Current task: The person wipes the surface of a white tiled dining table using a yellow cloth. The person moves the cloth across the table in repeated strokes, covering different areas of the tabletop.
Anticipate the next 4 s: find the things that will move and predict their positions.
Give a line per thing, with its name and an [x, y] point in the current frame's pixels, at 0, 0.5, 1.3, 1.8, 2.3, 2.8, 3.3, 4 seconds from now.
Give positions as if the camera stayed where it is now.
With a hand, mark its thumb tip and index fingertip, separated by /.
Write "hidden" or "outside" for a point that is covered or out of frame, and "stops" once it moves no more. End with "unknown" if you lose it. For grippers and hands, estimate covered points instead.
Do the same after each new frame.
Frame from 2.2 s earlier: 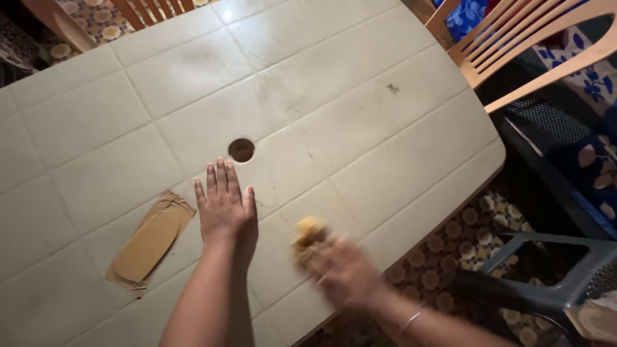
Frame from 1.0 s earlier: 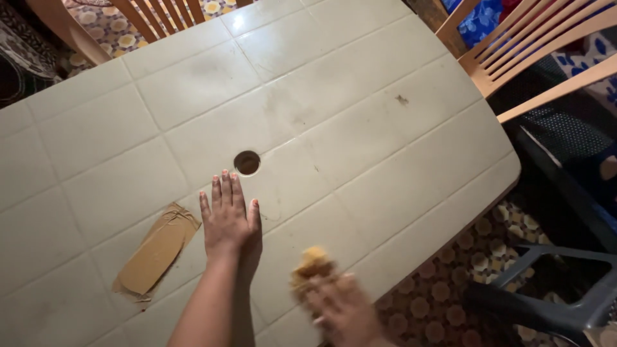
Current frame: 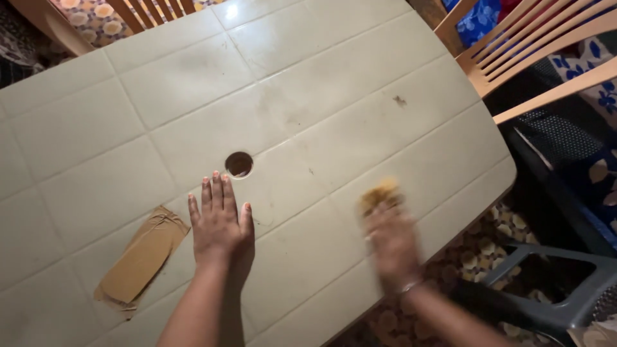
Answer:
yellow cloth: [382, 199] [345, 197] [431, 218] [483, 180] [457, 204] [259, 282] [375, 221] [304, 202]
right hand: [376, 234]/[368, 224] [349, 235]/[343, 218] [404, 228]/[424, 212] [458, 179]/[474, 171] [431, 209]/[451, 201] [251, 318]/[262, 292] [350, 246]/[355, 227] [300, 238]/[301, 217]

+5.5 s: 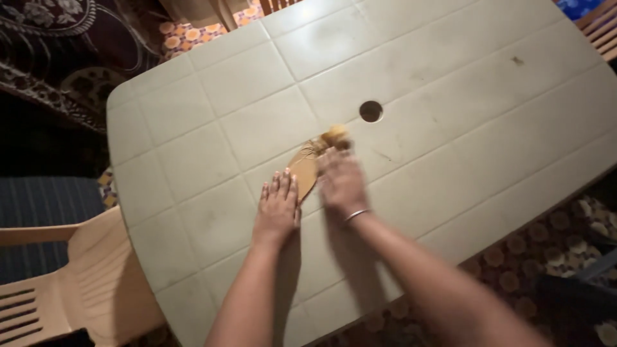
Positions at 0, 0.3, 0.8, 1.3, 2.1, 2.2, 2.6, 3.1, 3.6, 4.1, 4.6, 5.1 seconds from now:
yellow cloth: [334, 143] [309, 181] [430, 120] [395, 101] [302, 111] [315, 111] [483, 104] [318, 76] [491, 58] [440, 23] [378, 22] [457, 23]
left hand: [301, 203]/[292, 177] [294, 208]/[287, 175] [291, 187]/[281, 162] [290, 181]/[280, 155] [298, 155]/[280, 134] [299, 152]/[281, 131] [300, 140]/[279, 120] [300, 127]/[280, 107] [312, 110]/[287, 96] [312, 99]/[287, 86] stops
right hand: [327, 179]/[327, 154] [329, 216]/[319, 190] [401, 140]/[411, 121] [391, 122]/[392, 109] [313, 148]/[299, 123] [330, 141]/[320, 118] [462, 115]/[473, 97] [325, 103]/[318, 82] [478, 74]/[481, 58] [421, 42]/[428, 25] [380, 48]/[374, 32] [443, 43]/[452, 23]

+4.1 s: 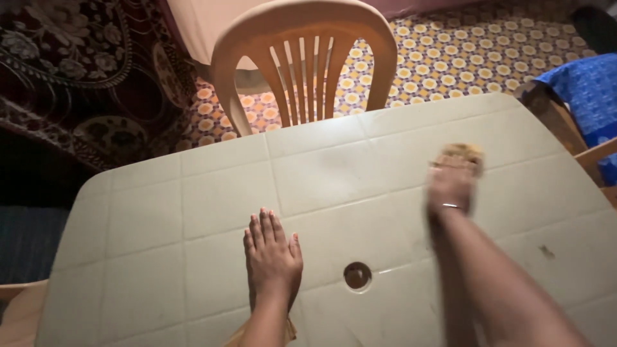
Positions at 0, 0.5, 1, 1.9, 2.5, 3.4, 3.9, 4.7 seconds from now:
yellow cloth: [460, 159] [389, 152] [480, 166] [545, 195] [386, 207] [392, 212] [471, 173] [559, 186]
left hand: [292, 236]/[267, 214] [294, 239]/[270, 215] [294, 233]/[269, 210] [332, 239]/[309, 212] [332, 237]/[307, 209] [333, 234]/[307, 206] stops
right hand: [437, 173]/[447, 157] [387, 179]/[383, 161] [461, 183]/[474, 164] [518, 209]/[532, 192] [401, 236]/[398, 216] [404, 244]/[399, 220] [459, 198]/[461, 178] [525, 188]/[535, 180]

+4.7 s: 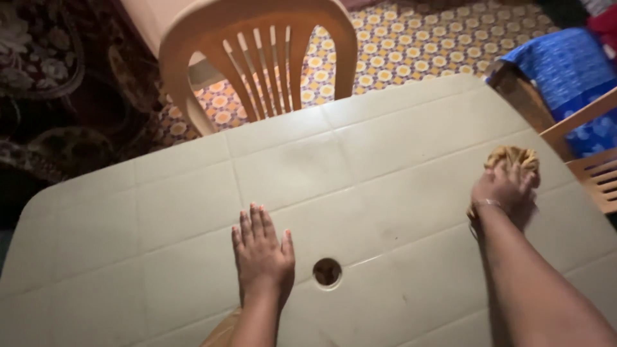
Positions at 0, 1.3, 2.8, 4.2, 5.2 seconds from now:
yellow cloth: [511, 165] [445, 141] [239, 124] [215, 144] [211, 143]
left hand: [286, 233]/[258, 208] [205, 230]/[171, 208] [203, 224]/[167, 201] [200, 224]/[163, 200] [197, 220]/[159, 196]
right hand: [480, 170]/[490, 161] [422, 152]/[429, 147] [243, 153]/[237, 134] [236, 166]/[221, 160] [236, 170]/[219, 159]

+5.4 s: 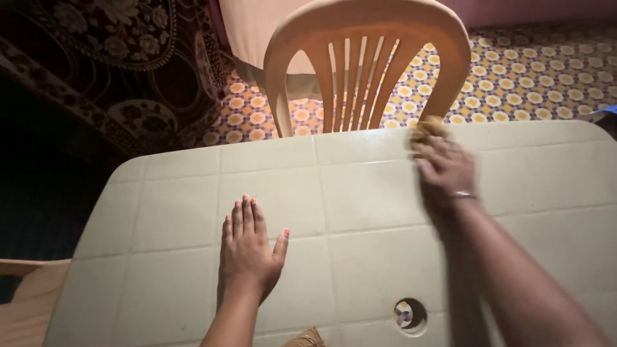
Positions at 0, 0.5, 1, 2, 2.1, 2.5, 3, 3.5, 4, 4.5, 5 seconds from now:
yellow cloth: [427, 136] [357, 118] [350, 140] [290, 226] [321, 216] [495, 212] [321, 242] [485, 227] [502, 218] [307, 281] [500, 265]
left hand: [284, 230]/[250, 199] [282, 226]/[247, 195] [282, 230]/[247, 198] [267, 231]/[243, 200] [266, 230]/[243, 200] [272, 240]/[243, 213] [277, 270]/[248, 241] [276, 277]/[247, 247] [280, 288]/[249, 256] [272, 296]/[242, 264] [270, 296]/[238, 264]
right hand: [418, 162]/[417, 150] [345, 145]/[347, 134] [348, 174]/[348, 153] [299, 271]/[296, 237] [328, 258]/[324, 226] [472, 234]/[480, 211] [321, 288]/[320, 250] [477, 262]/[483, 234] [474, 243]/[485, 217] [324, 341]/[310, 290] [469, 285]/[482, 261]

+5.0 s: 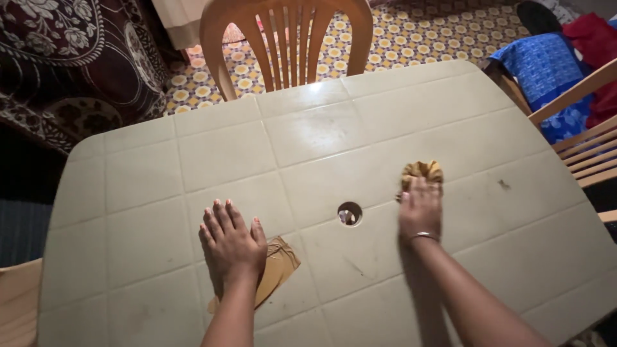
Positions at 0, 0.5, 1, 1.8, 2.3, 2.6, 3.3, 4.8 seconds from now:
yellow cloth: [420, 177] [291, 211] [305, 214] [308, 275] [278, 224] [316, 296] [289, 252] [453, 236]
left hand: [256, 220]/[227, 201] [256, 221]/[227, 200] [256, 221]/[227, 201] [254, 225]/[225, 205] [252, 228]/[223, 208] [250, 226]/[221, 206] [255, 241]/[226, 218] [263, 287]/[243, 257]
right hand: [402, 197]/[409, 178] [293, 247]/[288, 220] [306, 245]/[303, 220] [321, 308]/[302, 278] [286, 256]/[276, 228] [332, 332]/[315, 299] [297, 288]/[285, 254] [438, 262]/[442, 236]

